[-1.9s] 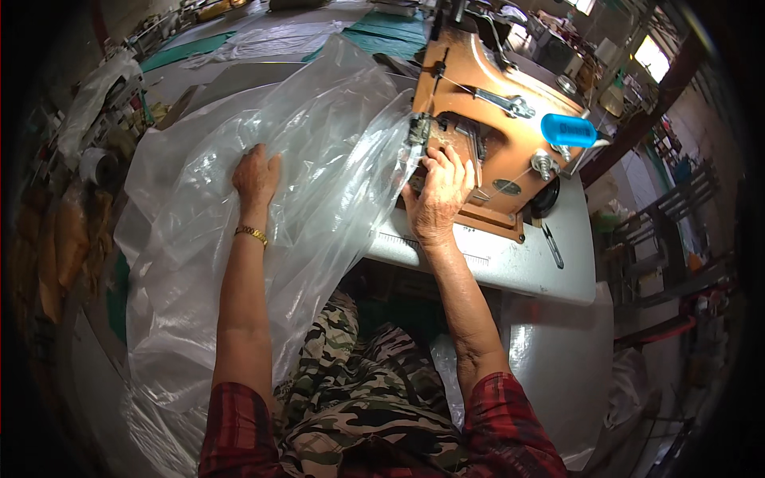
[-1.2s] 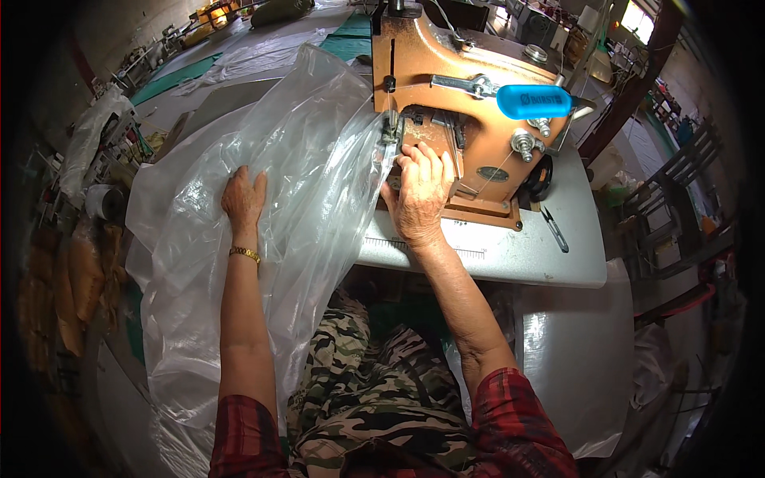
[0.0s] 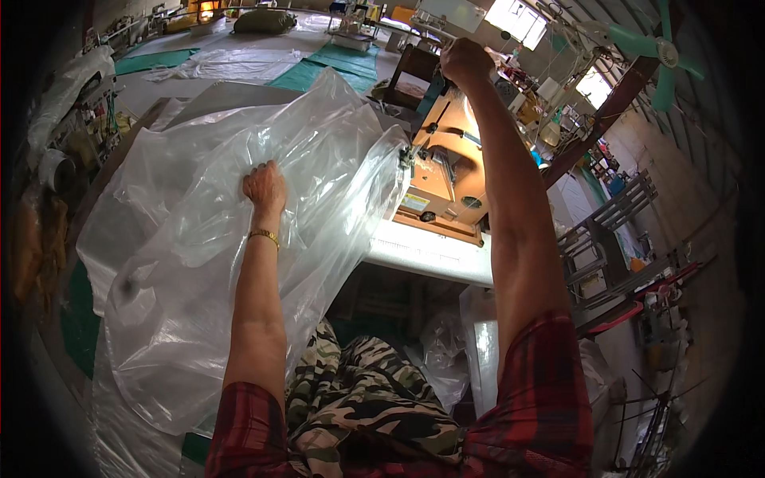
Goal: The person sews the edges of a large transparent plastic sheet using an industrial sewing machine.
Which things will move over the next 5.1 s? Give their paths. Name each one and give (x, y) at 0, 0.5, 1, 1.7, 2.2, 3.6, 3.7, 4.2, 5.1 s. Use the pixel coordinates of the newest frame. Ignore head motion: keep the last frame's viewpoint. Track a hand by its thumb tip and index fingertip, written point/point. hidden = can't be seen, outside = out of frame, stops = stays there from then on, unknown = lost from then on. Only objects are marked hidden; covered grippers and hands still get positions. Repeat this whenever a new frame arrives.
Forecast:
large transparent plastic sheet: (233, 227) (238, 225) (231, 232) (264, 236) (242, 247) (154, 244) (188, 242) (256, 249) (229, 246)
left hand: (278, 175)/(275, 172) (276, 170)/(274, 168) (231, 196)/(225, 189) (244, 271)/(233, 248) (335, 373)/(332, 357) (101, 260)/(78, 235) (179, 298)/(166, 284) (355, 234)/(361, 206) (342, 198)/(355, 188)
right hand: (444, 52)/(455, 59) (456, 67)/(464, 64) (382, 133)/(387, 121) (362, 263)/(378, 249) (278, 283)/(283, 305) (345, 287)/(336, 304) (346, 285)/(340, 300) (386, 249)/(382, 247) (416, 164)/(416, 158)

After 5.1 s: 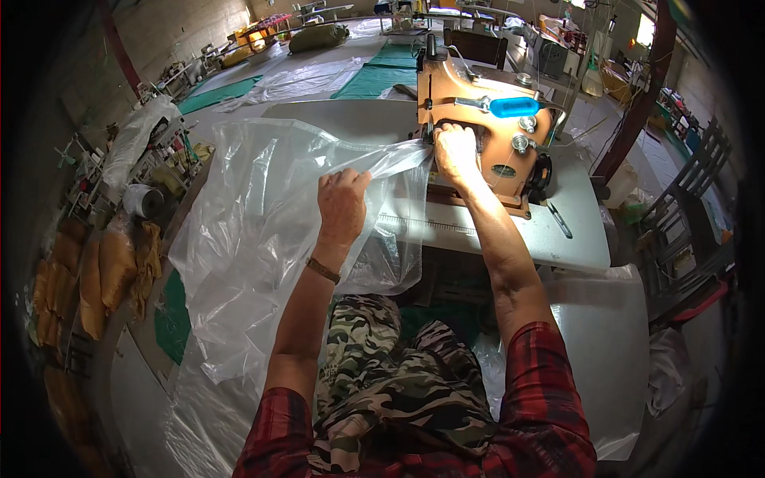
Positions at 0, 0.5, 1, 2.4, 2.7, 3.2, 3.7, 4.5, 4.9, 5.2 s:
large transparent plastic sheet: (275, 239) (281, 243) (283, 245) (286, 261) (288, 260) (302, 258) (302, 258) (305, 256) stops
left hand: (360, 187)/(371, 176) (382, 242)/(396, 218) (335, 284)/(331, 277) (328, 283)/(326, 292) (328, 279)/(326, 286) (337, 244)/(328, 230) (419, 256)/(399, 244) (406, 255)/(402, 254) (405, 254)/(399, 256) (393, 257)/(389, 257)
right hand: (442, 144)/(441, 139) (441, 142)/(442, 140) (419, 241)/(437, 250) (365, 265)/(375, 264) (376, 260)/(378, 262) (394, 279)/(392, 290) (379, 292)/(377, 298) (395, 294)/(399, 305) (385, 306)/(396, 305) (377, 304)/(379, 294)

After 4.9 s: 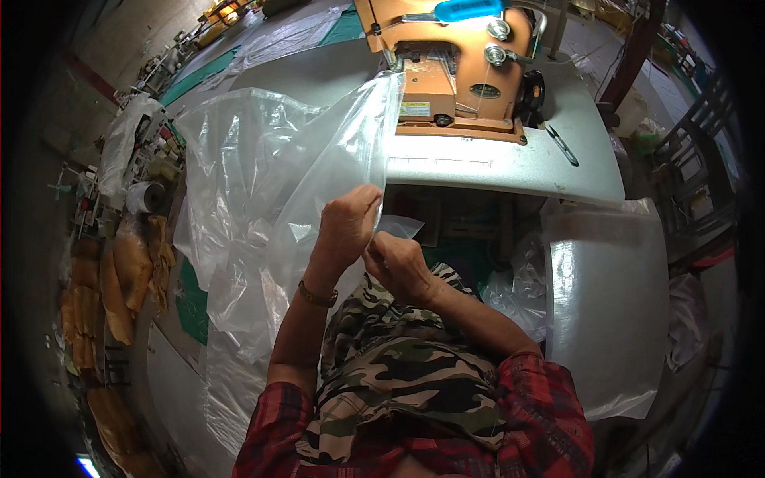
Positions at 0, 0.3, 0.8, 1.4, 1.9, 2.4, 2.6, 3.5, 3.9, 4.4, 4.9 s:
large transparent plastic sheet: (275, 215) (270, 212) (265, 200) (261, 200) (265, 195) (266, 196) (267, 196) (267, 196) (268, 198) (271, 202) (279, 210)
left hand: (378, 197)/(373, 199) (365, 202)/(361, 202) (350, 206)/(346, 206) (387, 108)/(389, 98) (390, 92)/(393, 80) (387, 84)/(393, 85) (386, 85)/(394, 83) (391, 88)/(398, 87) (393, 89)/(399, 80) (396, 94)/(398, 78) (398, 99)/(395, 81)
right hand: (365, 256)/(376, 254) (359, 254)/(360, 244) (355, 198)/(357, 190) (382, 149)/(386, 144) (391, 145)/(391, 138) (399, 114)/(403, 88) (399, 111)/(405, 84) (397, 103)/(403, 83) (394, 105)/(404, 76) (401, 106)/(403, 76) (412, 107)/(403, 72)

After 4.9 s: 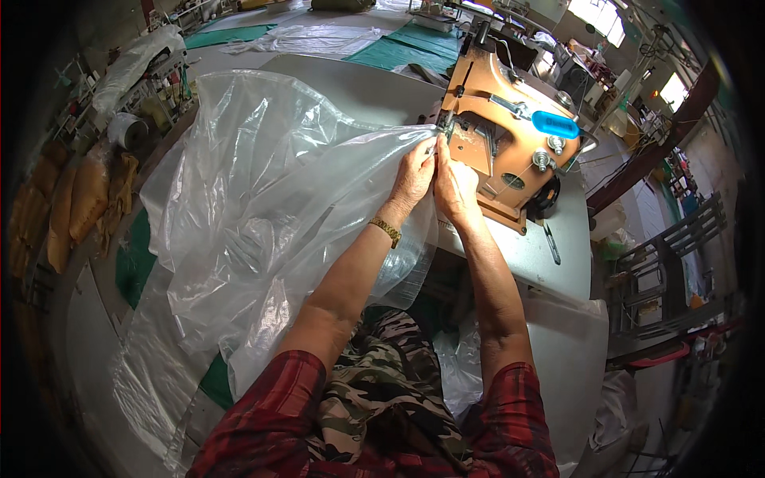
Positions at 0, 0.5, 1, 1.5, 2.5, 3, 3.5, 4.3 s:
left hand: (429, 156)/(433, 138) (431, 155)/(425, 139) (420, 161)/(419, 147) (421, 160)/(423, 149) (422, 164)/(424, 153) (427, 168)/(429, 162) (427, 168)/(428, 164) (425, 159)/(428, 153)
right hand: (439, 169)/(445, 134) (435, 167)/(441, 132) (432, 162)/(438, 134) (438, 165)/(438, 135) (433, 162)/(435, 137) (452, 65)/(460, 51) (443, 131)/(450, 115) (423, 198)/(428, 190)

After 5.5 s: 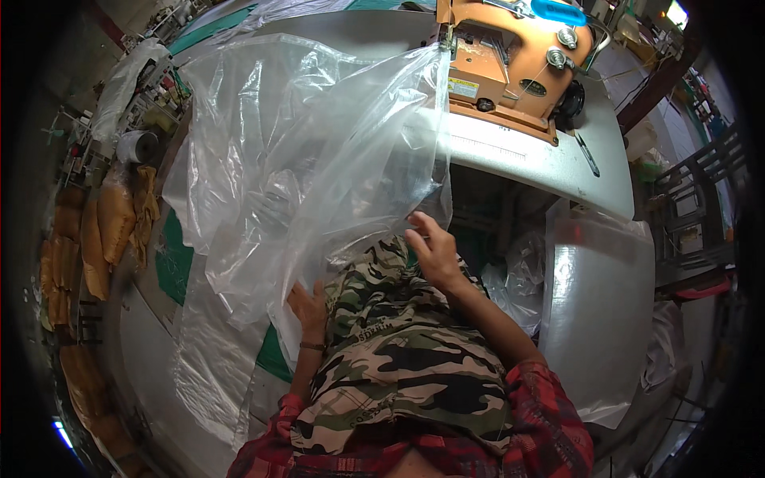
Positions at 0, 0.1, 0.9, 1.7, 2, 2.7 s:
left hand: (321, 280)/(294, 272) (313, 281)/(284, 275) (390, 262)/(378, 251) (370, 251)/(364, 248) (376, 252)/(373, 247) (387, 256)/(384, 254)
right hand: (410, 233)/(415, 218) (390, 226)/(393, 212) (372, 271)/(373, 269) (393, 264)/(398, 255) (435, 228)/(441, 216) (414, 261)/(422, 258)

